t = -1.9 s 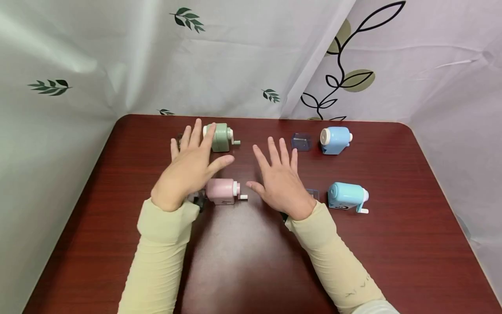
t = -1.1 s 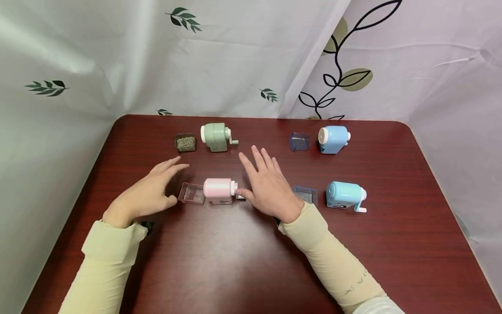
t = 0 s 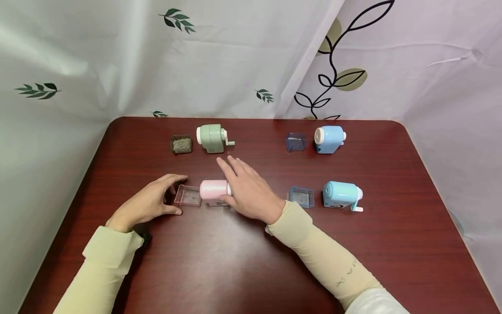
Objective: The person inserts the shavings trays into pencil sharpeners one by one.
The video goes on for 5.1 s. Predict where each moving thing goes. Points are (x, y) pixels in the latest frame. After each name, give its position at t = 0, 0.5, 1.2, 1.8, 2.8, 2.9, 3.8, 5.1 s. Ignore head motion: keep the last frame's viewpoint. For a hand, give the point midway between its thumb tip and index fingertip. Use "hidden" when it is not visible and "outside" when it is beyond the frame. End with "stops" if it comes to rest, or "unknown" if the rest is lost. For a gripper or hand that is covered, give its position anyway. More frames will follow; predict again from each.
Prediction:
clear pink shavings tray: (188, 196) (188, 195) (187, 193) (195, 196) (200, 196) (200, 196) (203, 197) hidden
left hand: (178, 196) (179, 196) (177, 196) (185, 199) (191, 199) (192, 199) (199, 199) (206, 200)
right hand: (214, 179) (211, 181) (212, 188) (217, 187) stops

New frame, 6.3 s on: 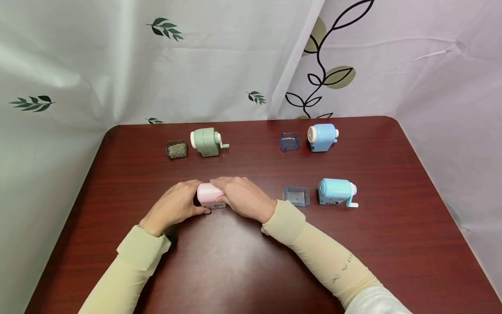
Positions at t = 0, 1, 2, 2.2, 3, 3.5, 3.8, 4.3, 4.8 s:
left hand: (203, 204) (201, 192) (264, 191) (273, 192) (289, 196) (291, 197) (289, 196) stops
right hand: (209, 191) (225, 179) (295, 166) (304, 169) (324, 178) (332, 180) (332, 182) (332, 189) (333, 190)

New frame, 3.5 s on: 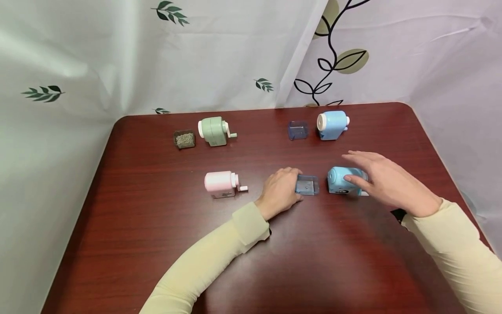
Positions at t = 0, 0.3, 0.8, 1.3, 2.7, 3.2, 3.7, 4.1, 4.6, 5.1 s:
clear blue shavings tray: (307, 185) (305, 184) (303, 181) (303, 180) (321, 187) (321, 185) (321, 184) stops
left hand: (300, 187) (298, 186) (296, 184) (296, 183) (316, 190) (316, 188) (317, 187) (317, 185) (318, 183) (321, 183)
right hand: (343, 170) (344, 172) (343, 179) (344, 180) (348, 182) stops

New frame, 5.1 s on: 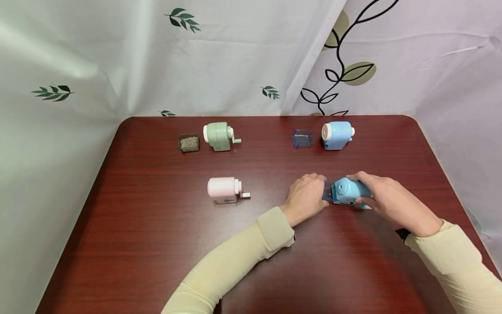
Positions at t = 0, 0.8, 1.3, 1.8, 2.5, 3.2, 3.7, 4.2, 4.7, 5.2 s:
turquoise pencil sharpener: (350, 191) (348, 190) (348, 188) (348, 189) (347, 188) (345, 187) (346, 187) (344, 187) (343, 187) (337, 188)
left hand: (325, 192) (326, 191) (328, 193) (330, 195) (331, 197) (332, 198) (334, 196) stops

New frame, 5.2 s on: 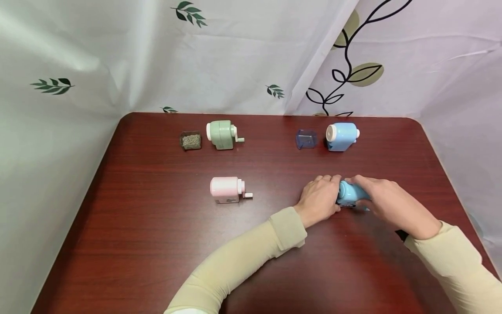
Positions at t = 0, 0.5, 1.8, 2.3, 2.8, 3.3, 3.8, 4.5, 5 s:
dark tray filled with shavings: (191, 140) (191, 140) (191, 140) (191, 140) (191, 141) (194, 140) (196, 140) (203, 140) (206, 140)
left hand: (340, 196) (344, 195) (184, 121) (180, 138) (182, 140) (184, 139) (188, 140) (195, 140) unknown
right hand: (352, 197) (350, 193) (265, 136) (234, 125) (220, 127) (207, 126) (210, 130) (215, 132) (216, 131)

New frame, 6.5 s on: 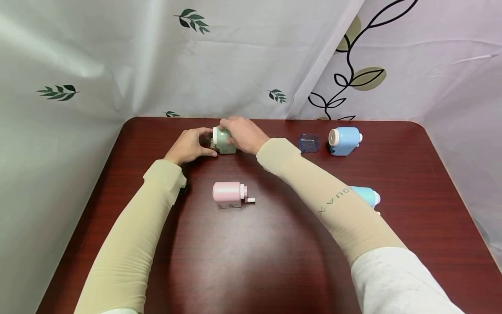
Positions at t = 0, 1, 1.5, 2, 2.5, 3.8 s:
right hand: (218, 136) (218, 137) (217, 136) (217, 136) (213, 134) (286, 116)

